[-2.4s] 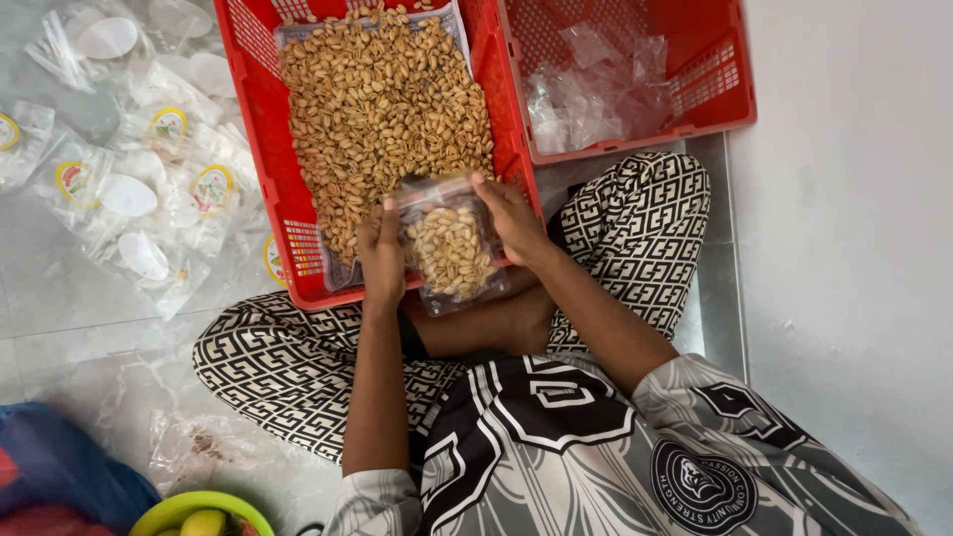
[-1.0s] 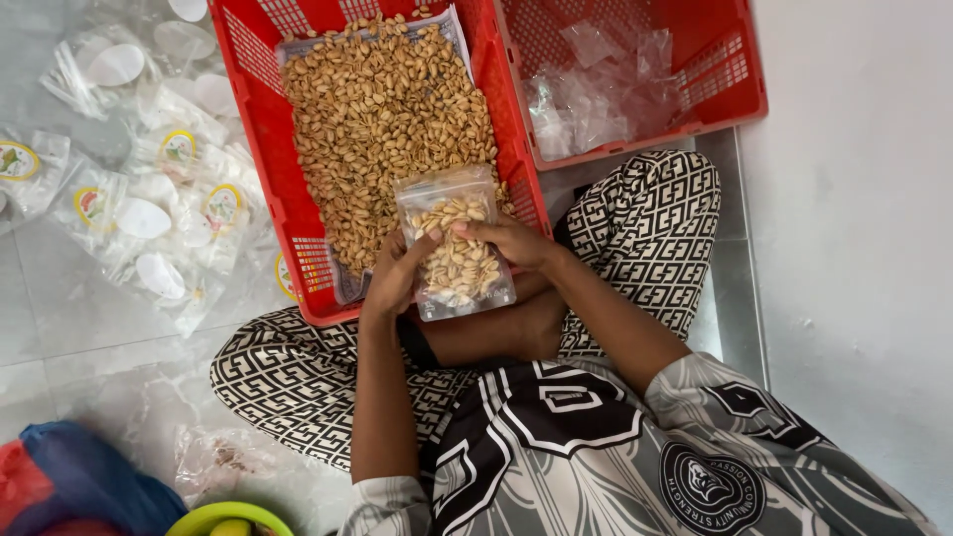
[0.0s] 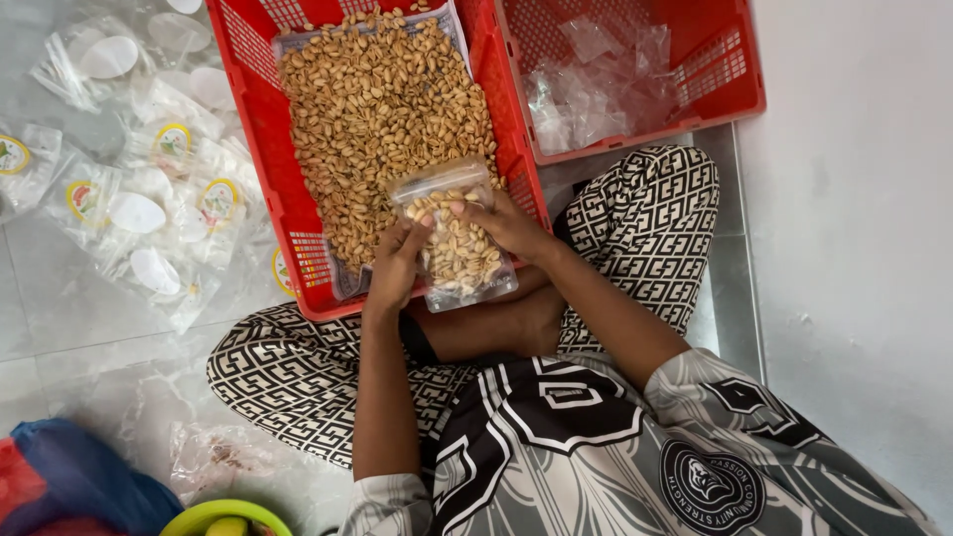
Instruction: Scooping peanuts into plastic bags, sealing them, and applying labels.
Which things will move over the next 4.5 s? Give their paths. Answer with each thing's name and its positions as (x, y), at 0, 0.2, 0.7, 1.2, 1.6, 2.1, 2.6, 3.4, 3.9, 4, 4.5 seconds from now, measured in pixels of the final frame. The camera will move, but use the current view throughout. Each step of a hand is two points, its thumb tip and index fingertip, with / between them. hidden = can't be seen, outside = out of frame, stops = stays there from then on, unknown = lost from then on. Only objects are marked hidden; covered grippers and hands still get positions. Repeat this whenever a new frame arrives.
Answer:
clear zip bag of peanuts with yellow oval label: (453, 235) (457, 233) (450, 217) (452, 213) (448, 201) (446, 192) (444, 193) (442, 191) (430, 223) (427, 222) (438, 227)
left hand: (438, 201)/(438, 233) (446, 203)/(442, 236) (448, 204)/(447, 219) (440, 206)/(449, 221) (443, 214)/(436, 239) (423, 202)/(429, 228) (442, 217)/(433, 242) (463, 219)/(448, 239) (430, 207)/(427, 208) (429, 202)/(427, 204) (440, 211)/(435, 221)
right hand: (440, 200)/(449, 223) (441, 200)/(446, 216) (444, 218)/(435, 206) (449, 216)/(441, 208) (452, 214)/(442, 199) (453, 227)/(437, 206) (448, 211)/(429, 199) (456, 209)/(440, 204) (442, 256)/(433, 247) (439, 232)/(431, 240) (443, 205)/(437, 225)

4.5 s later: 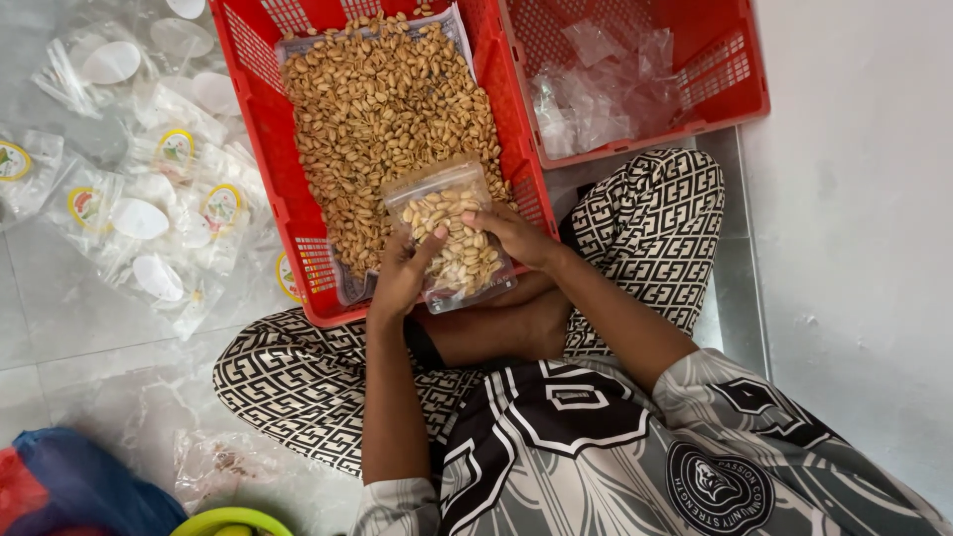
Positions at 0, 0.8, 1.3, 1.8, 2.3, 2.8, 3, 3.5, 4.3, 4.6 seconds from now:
clear zip bag of peanuts with yellow oval label: (448, 232) (453, 238) (446, 234) (435, 226) (435, 224) (440, 230) (446, 234) (442, 216) (439, 193) (432, 223)
left hand: (450, 216)/(445, 226) (457, 225)/(460, 224) (448, 217)/(448, 220) (432, 209)/(433, 207) (435, 207)/(436, 211) (446, 210)/(444, 232) (440, 220)/(439, 230) (458, 231)/(446, 210) (443, 219)/(439, 212) (432, 227)/(440, 208)
right hand: (452, 210)/(446, 231) (464, 209)/(465, 229) (458, 209)/(452, 235) (455, 234)/(469, 241) (449, 233)/(467, 244) (461, 226)/(473, 242) (453, 222)/(462, 241) (448, 222)/(441, 221) (455, 226)/(446, 196) (450, 257)/(449, 237)

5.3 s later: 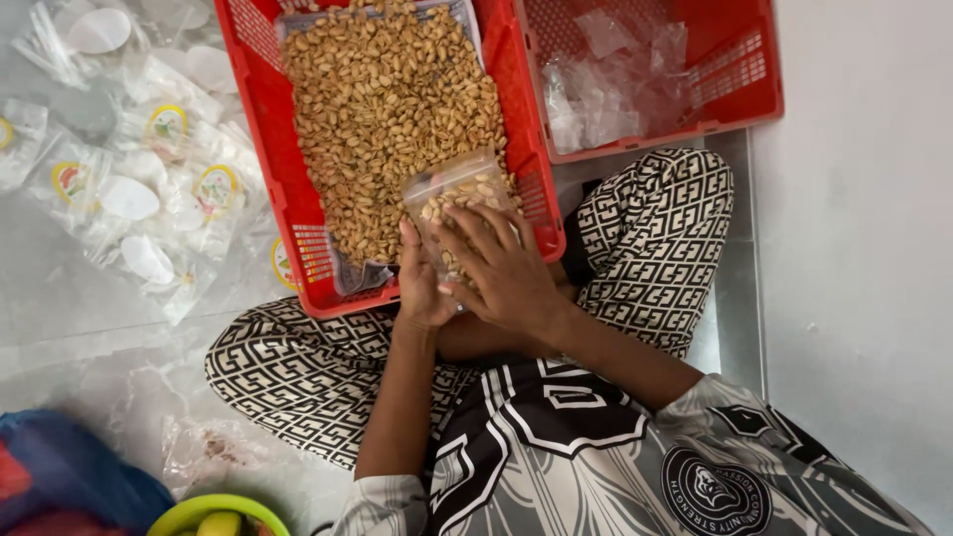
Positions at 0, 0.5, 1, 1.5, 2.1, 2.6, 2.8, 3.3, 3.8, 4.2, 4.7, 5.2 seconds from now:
clear zip bag of peanuts with yellow oval label: (465, 223) (461, 226) (460, 231) (462, 228) (449, 228) (443, 229) (441, 231) (441, 231) (442, 226) stops
left hand: (399, 213)/(459, 192) (402, 219)/(444, 197) (400, 212)/(432, 190) (406, 215)/(466, 196) (390, 222)/(455, 194) (386, 221)/(452, 196) (381, 229)/(448, 196) (384, 229)/(440, 197) (375, 230)/(431, 191) (368, 225)/(436, 198) (368, 227)/(430, 191) (374, 229)/(429, 192)
right hand: (436, 285)/(432, 225) (426, 280)/(431, 221) (434, 278)/(429, 224) (439, 267)/(436, 228) (452, 261)/(441, 221) (456, 252)/(431, 227) (472, 264)/(451, 229) (460, 267)/(436, 232) (471, 305)/(454, 263) (450, 296)/(441, 255) (453, 300)/(445, 249) (455, 277)/(453, 222)

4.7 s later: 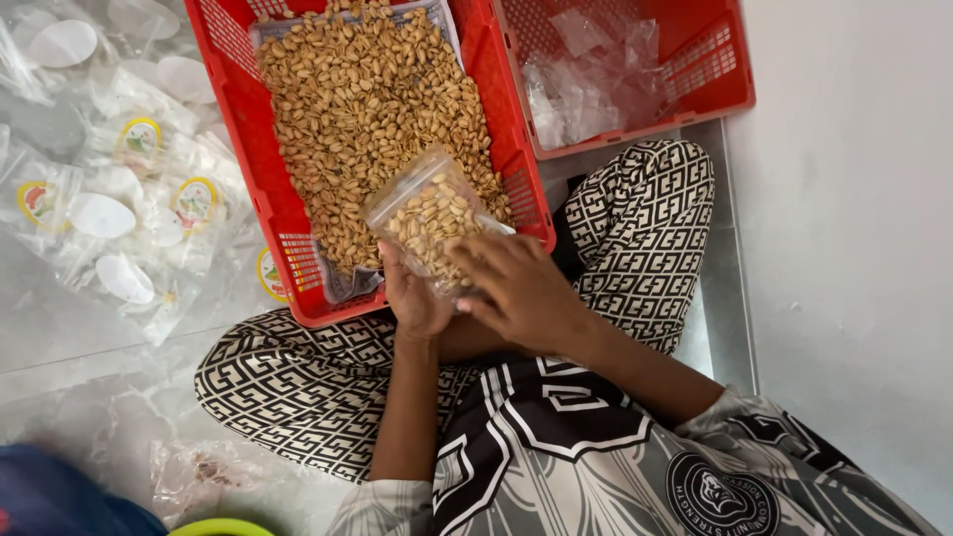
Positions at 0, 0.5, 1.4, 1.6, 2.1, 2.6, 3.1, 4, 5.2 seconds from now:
clear zip bag of peanuts with yellow oval label: (439, 226) (434, 227) (429, 224) (428, 221) (432, 226) (435, 228) (431, 231) (476, 186) (449, 229)
left hand: (366, 234)/(426, 195) (372, 235)/(424, 196) (353, 228)/(418, 190) (353, 235)/(416, 192) (366, 241)/(413, 195) (365, 234)/(405, 191) (356, 231)/(417, 193) (378, 238)/(408, 187) (448, 230)/(446, 237)
right hand: (456, 303)/(446, 252) (457, 279)/(452, 225) (437, 339)/(431, 271) (435, 340)/(427, 270) (454, 315)/(449, 244) (457, 338)/(438, 270) (462, 329)/(433, 279) (513, 213)/(513, 174) (497, 223)/(515, 198)

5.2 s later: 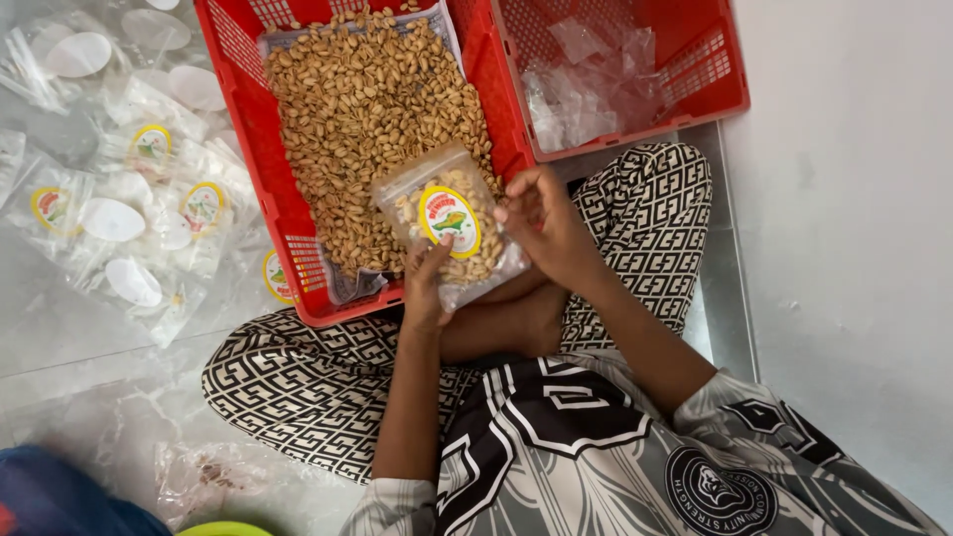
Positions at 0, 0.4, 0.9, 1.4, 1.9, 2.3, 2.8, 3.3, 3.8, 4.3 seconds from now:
clear zip bag of peanuts with yellow oval label: (450, 226) (468, 227) (463, 228) (464, 226) (471, 223) (469, 224) (470, 215) (468, 219) (472, 222) (472, 230)
left hand: (448, 227)/(447, 235) (461, 227)/(458, 220) (461, 223)/(461, 218) (438, 213)/(453, 219) (488, 228)/(473, 215) (444, 195)/(467, 213) (417, 209)/(431, 184) (486, 237)/(476, 211) (472, 232)/(421, 193) (461, 218)/(449, 218)
right hand: (496, 219)/(514, 195) (483, 230)/(472, 230) (475, 221)/(469, 225) (472, 201)/(460, 218) (471, 202)/(458, 207) (465, 223)/(453, 207) (483, 186)/(464, 195) (484, 184)/(465, 198) (492, 182)/(468, 193) (470, 211)/(461, 216)

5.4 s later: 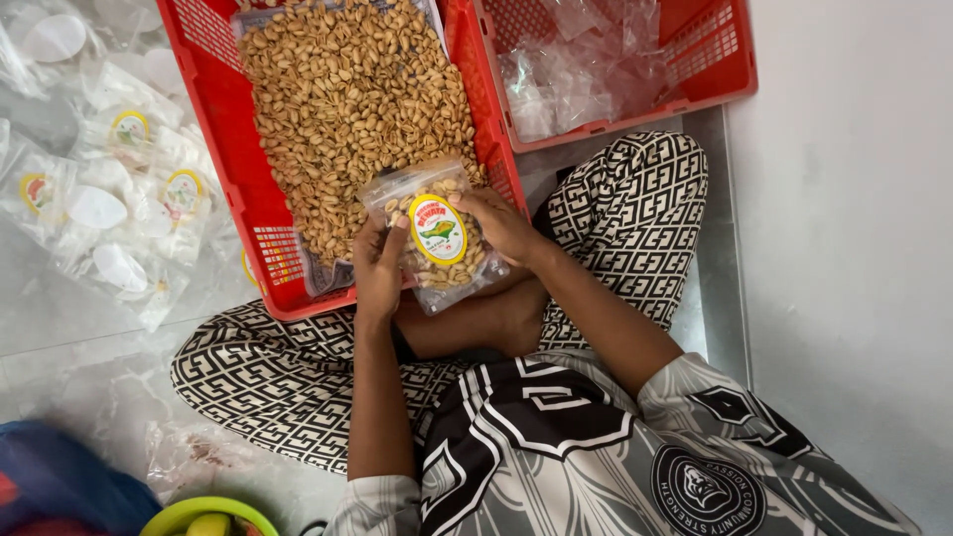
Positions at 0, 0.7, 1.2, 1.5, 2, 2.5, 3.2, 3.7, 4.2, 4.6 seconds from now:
clear zip bag of peanuts with yellow oval label: (436, 234) (433, 225) (433, 208) (421, 198) (423, 199) (423, 207) (426, 211) (424, 218) (427, 221) (431, 230)
left hand: (408, 214)/(415, 220) (410, 209)/(422, 221) (449, 231)/(439, 217) (430, 216)/(421, 202) (442, 208)/(430, 235) (439, 210)/(440, 219) (443, 225)/(445, 223) (425, 217)/(420, 251) (429, 205)/(426, 235) (420, 207)/(426, 237)
right hand: (447, 198)/(442, 221) (435, 217)/(429, 222) (439, 207)/(428, 190) (429, 222)/(423, 212) (437, 212)/(438, 216) (434, 203)/(437, 219) (440, 200)/(431, 220) (433, 210)/(429, 219) (432, 203)/(430, 221) (442, 189)/(431, 208)

